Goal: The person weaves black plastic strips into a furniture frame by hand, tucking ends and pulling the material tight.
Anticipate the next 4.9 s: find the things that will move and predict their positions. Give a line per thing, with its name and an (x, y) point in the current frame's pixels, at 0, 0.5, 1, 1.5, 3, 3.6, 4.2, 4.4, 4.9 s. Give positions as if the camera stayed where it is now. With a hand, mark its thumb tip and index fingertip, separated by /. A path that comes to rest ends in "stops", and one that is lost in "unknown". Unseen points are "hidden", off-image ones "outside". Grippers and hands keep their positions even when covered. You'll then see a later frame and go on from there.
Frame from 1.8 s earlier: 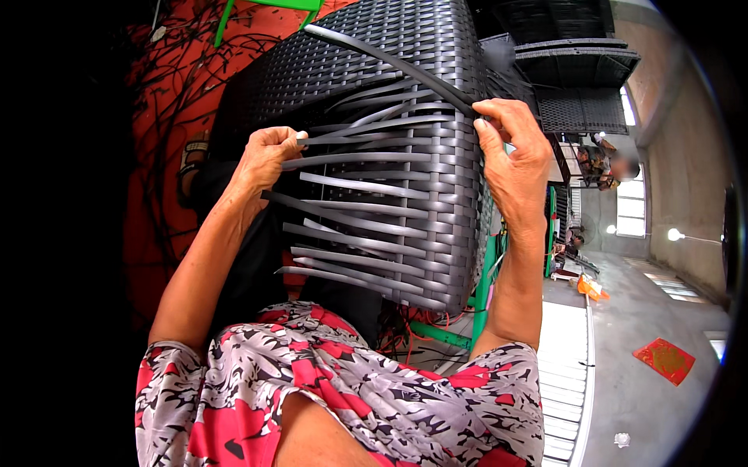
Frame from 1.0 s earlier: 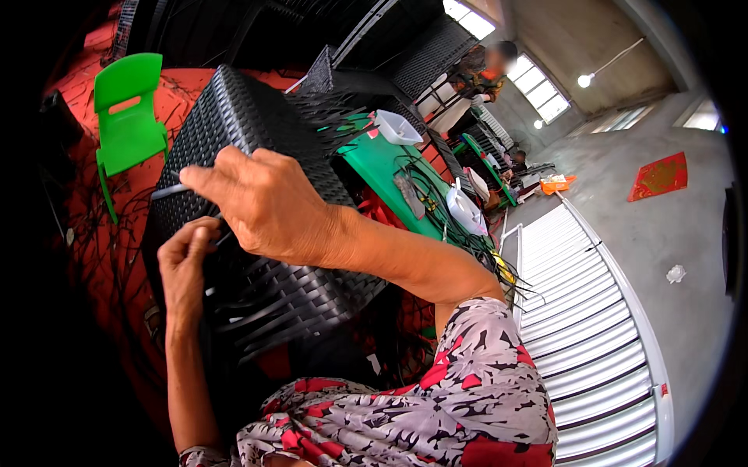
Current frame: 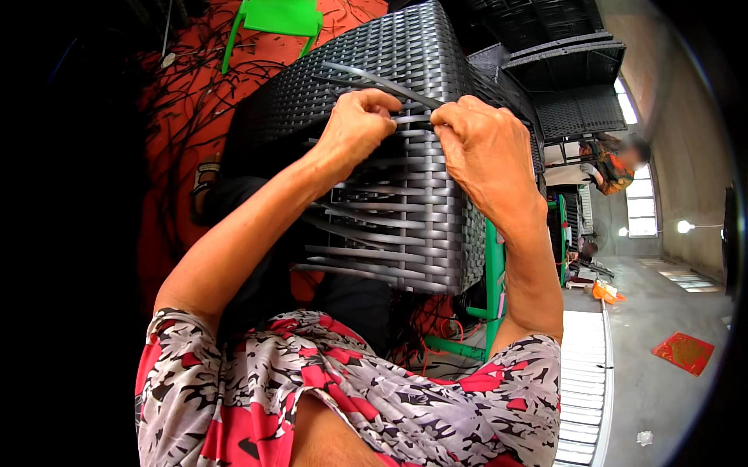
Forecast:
black woven furniture frame: (380, 152) (352, 124) (351, 132) (356, 132) (400, 152) (404, 154) (390, 155) (385, 159) (372, 155)
black plastic weaving strip: (386, 84) (354, 62) (375, 75) (381, 64) (392, 84) (392, 80) (403, 74) (407, 72) (408, 60)
left hand: (391, 124)/(390, 113) (409, 127)/(391, 127) (407, 110)/(389, 128) (408, 100)/(412, 109) (264, 91)/(265, 96) (420, 111)/(422, 115) (408, 113)/(408, 105) (405, 113)/(405, 107) (417, 123)/(427, 99)
right hand: (446, 126)/(446, 126) (425, 128)/(420, 118) (429, 134)/(412, 96) (397, 132)/(402, 67) (480, 145)/(476, 133) (475, 125)/(467, 113) (469, 125)/(460, 114) (466, 123)/(462, 108) (451, 124)/(446, 114)

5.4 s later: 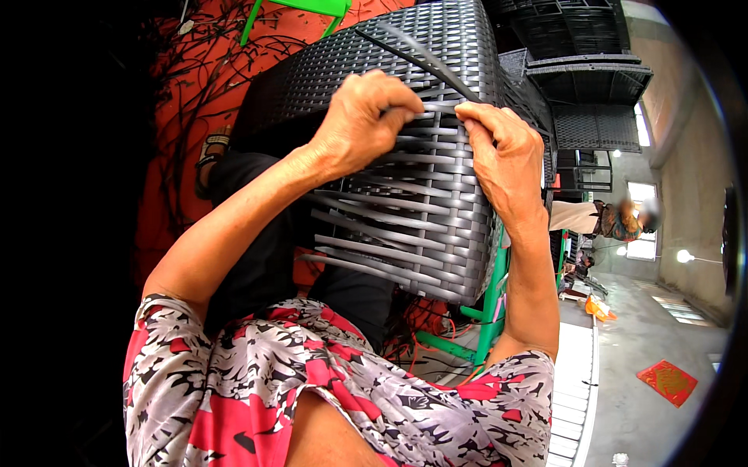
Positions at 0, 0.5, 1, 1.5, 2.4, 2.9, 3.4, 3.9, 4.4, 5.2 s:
black woven furniture frame: (392, 152) (417, 145) (412, 152) (404, 157) (404, 159) (426, 154) (435, 164) (413, 158) (405, 150) (408, 156)
black plastic weaving strip: (421, 61) (448, 67) (434, 70) (433, 76) (417, 70) (434, 80) (423, 68) (413, 59) (422, 65) (447, 49)
left hand: (405, 109)/(414, 102) (422, 123)/(410, 121) (407, 141)/(395, 146) (408, 126)/(421, 116) (447, 125)/(442, 141) (440, 125)/(439, 138) (446, 110)/(446, 105) (455, 126)/(459, 133) (427, 115)/(428, 115) (428, 102)/(443, 93)
right hand: (474, 121)/(467, 107) (523, 150)/(519, 139) (481, 120)/(488, 96) (521, 88)/(506, 71) (498, 137)/(498, 132) (482, 134)/(482, 135) (472, 111)/(478, 119) (475, 126)/(476, 128) (495, 124)/(503, 106) (462, 63)/(449, 32)

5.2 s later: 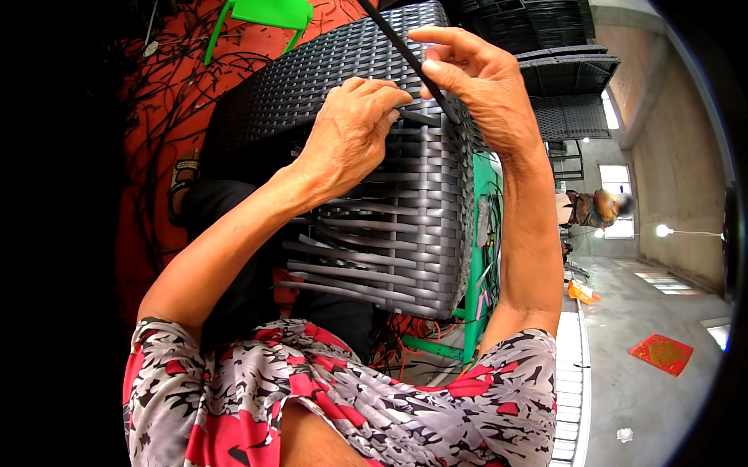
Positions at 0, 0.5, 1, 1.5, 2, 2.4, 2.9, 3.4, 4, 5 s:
black plastic weaving strip: (407, 53) (460, 42) (473, 43) (467, 63) (553, 82) (480, 79) (423, 130) (419, 161) (420, 147) (413, 136)
left hand: (390, 107)/(405, 98) (398, 112)/(395, 111) (394, 125)/(371, 138) (389, 131)/(376, 146) (389, 128)/(377, 142) (394, 124)/(399, 121) (407, 126)/(415, 129) (418, 156)/(433, 153) (425, 127)/(438, 143) (418, 124)/(427, 130)
right hand: (422, 66)/(409, 35) (480, 38)/(438, 46) (489, 27)/(453, 37) (490, 64)/(484, 47) (554, 92)/(540, 57) (485, 87)/(489, 67) (464, 116)/(468, 108) (451, 123)/(453, 121) (455, 114)/(459, 113) (451, 118)/(446, 114)

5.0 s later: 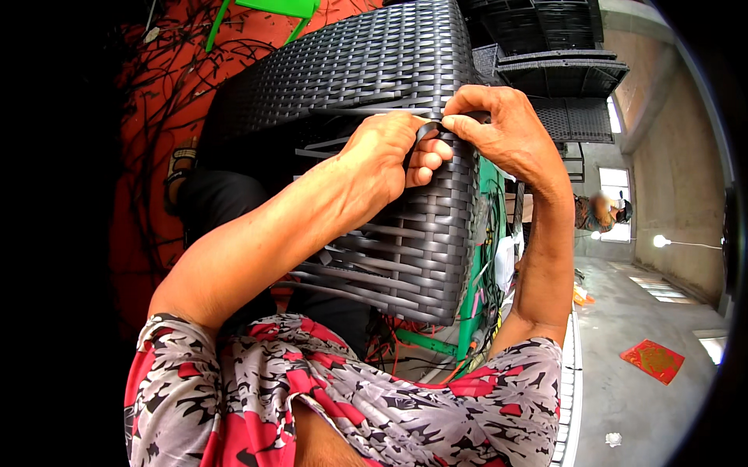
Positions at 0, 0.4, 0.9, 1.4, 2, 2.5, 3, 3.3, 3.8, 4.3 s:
black plastic weaving strip: (421, 134) (423, 149) (423, 130) (378, 115) (388, 79) (513, 52) (470, 69) (473, 87) (431, 140) (429, 144)
left hand: (425, 122)/(435, 129) (431, 123)/(441, 143) (423, 121)/(431, 129) (303, 95)/(306, 102) (368, 52)/(381, 29) (384, 162)/(411, 142) (388, 159)/(413, 136) (385, 148)/(407, 126) (407, 136)/(400, 152) (411, 145)/(419, 138)
right hand: (461, 119)/(455, 114) (461, 116)/(455, 112) (489, 102)/(469, 85) (517, 89)/(482, 75) (423, 98)/(416, 97) (514, 77)/(502, 62) (488, 91)/(484, 60) (502, 104)/(484, 76) (465, 144)/(461, 127) (459, 137)/(457, 134)

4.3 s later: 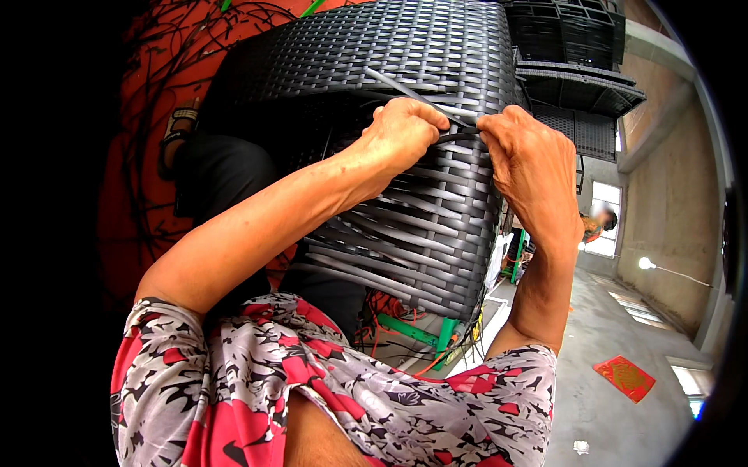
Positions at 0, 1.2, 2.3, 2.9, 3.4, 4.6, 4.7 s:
black woven furniture frame: (392, 152) (397, 153) (398, 157) (387, 149) (386, 135) (403, 129) (404, 128)
black plastic weaving strip: (458, 137) (448, 135) (460, 127) (449, 124) (456, 127) (472, 109) (473, 109)
left hand: (438, 134)/(444, 127) (444, 129)/(450, 123) (441, 129)/(449, 131) (446, 117)/(442, 115) (440, 132)/(444, 124) (449, 126)/(452, 126) (451, 126)/(453, 127)
right hand: (493, 136)/(491, 132) (478, 132)/(470, 125) (485, 125)/(474, 105) (466, 140)/(456, 98) (476, 138)/(466, 96) (561, 101)/(559, 81) (559, 107)/(555, 87)

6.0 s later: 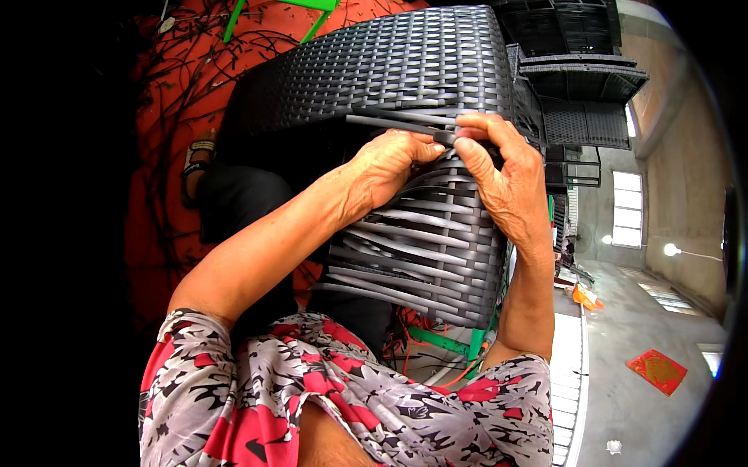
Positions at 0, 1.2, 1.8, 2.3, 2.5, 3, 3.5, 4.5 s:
black woven furniture frame: (397, 158) (391, 168) (397, 178) (391, 171) (394, 173) (397, 171) (403, 147) (402, 175)
black plastic weaving strip: (446, 138) (469, 149) (474, 153) (464, 140) (461, 145) (450, 147) hidden hidden
left hand: (439, 151)/(450, 145) (448, 155)/(459, 151) (468, 143)/(465, 142) (453, 139)/(455, 141) (448, 150)/(453, 146) (444, 156)/(444, 150) (258, 74)/(255, 74) (413, 78)/(411, 49)
right hand: (457, 143)/(461, 127) (488, 151)/(496, 153) (498, 160)/(502, 162) (494, 148)/(492, 146) (489, 154)/(486, 150) (478, 154)/(472, 149) (552, 157)/(545, 114) (509, 194)/(518, 145)

